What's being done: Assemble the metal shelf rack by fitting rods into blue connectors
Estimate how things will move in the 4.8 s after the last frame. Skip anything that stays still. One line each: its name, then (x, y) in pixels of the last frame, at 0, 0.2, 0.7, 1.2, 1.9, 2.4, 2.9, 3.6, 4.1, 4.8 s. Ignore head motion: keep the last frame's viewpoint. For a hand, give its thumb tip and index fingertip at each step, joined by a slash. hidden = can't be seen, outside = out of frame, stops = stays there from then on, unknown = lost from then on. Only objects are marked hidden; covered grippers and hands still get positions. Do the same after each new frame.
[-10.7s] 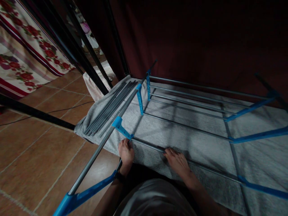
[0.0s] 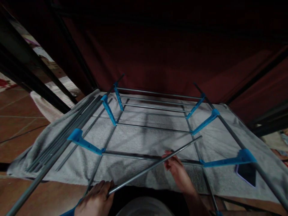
gray metal rod: (154, 166) (153, 163) (151, 153) (150, 145) (149, 135) (148, 134) (147, 131) (150, 128) (153, 128) (155, 127)
left hand: (108, 189)/(111, 184) (113, 182)/(117, 179) (121, 161)/(126, 157) (120, 147)/(124, 146) (119, 141)/(122, 139) (120, 138)/(123, 137) (123, 132)/(123, 132) (121, 127)/(125, 120) (112, 127)/(107, 119) (101, 112)/(112, 116)
right hand: (169, 160)/(167, 154) (174, 154)/(171, 152) (173, 148)/(172, 148) (170, 144)/(171, 144) (174, 132)/(174, 131) (175, 131)/(175, 130) (177, 132)/(177, 132) (149, 131)/(143, 127) (142, 129)/(138, 127) (142, 128)/(139, 125)

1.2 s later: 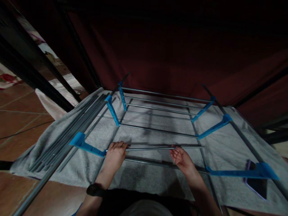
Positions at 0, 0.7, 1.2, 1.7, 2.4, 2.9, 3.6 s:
gray metal rod: (154, 149) (152, 138) (152, 137) (150, 134) (154, 131) (157, 131) (159, 130)
left hand: (123, 150)/(127, 148) (122, 143)/(124, 141) (122, 140)/(125, 139) (126, 134)/(126, 134) (125, 129)/(128, 121) (115, 128)/(110, 120) (104, 112)/(115, 116)
right hand: (175, 149)/(176, 148) (179, 135)/(179, 134) (180, 135)/(181, 134) (182, 136)/(182, 136) (154, 134)/(147, 129) (145, 132)/(141, 128) (145, 130)/(142, 127)

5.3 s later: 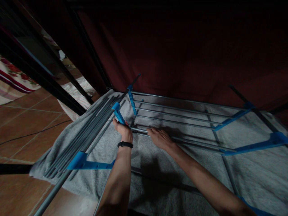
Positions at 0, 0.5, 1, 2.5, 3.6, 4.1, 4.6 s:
right hand: (152, 134)/(148, 134) (150, 134)/(148, 134) (151, 134)/(148, 134) (149, 134)/(148, 133) (156, 140)/(152, 136) (155, 140)/(152, 137) (157, 141)/(155, 136)

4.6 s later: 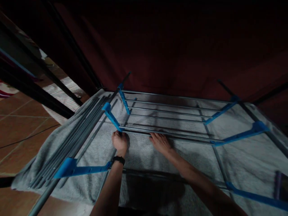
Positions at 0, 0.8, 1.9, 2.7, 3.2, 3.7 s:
gray metal rod: (169, 134) (162, 133) stops
right hand: (151, 139)/(149, 134) (152, 137)/(151, 137) (155, 121)/(150, 121) (148, 122)/(145, 121) (145, 117)/(144, 117) (145, 116)/(144, 118)

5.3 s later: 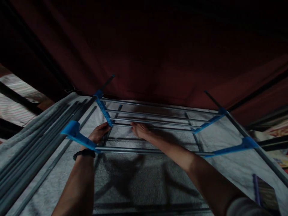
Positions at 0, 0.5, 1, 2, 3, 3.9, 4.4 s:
left hand: (114, 129)/(111, 123) (114, 129)/(112, 125) (113, 128)/(113, 125) (95, 148)/(98, 149) (98, 146)/(100, 150) (96, 145)/(81, 138) (88, 138)/(83, 131)
right hand: (132, 129)/(131, 127) (134, 129)/(132, 129) (133, 129)/(132, 129) (172, 153)/(170, 147) (172, 151)/(170, 148) (207, 160)/(209, 151) (230, 150)/(233, 139)

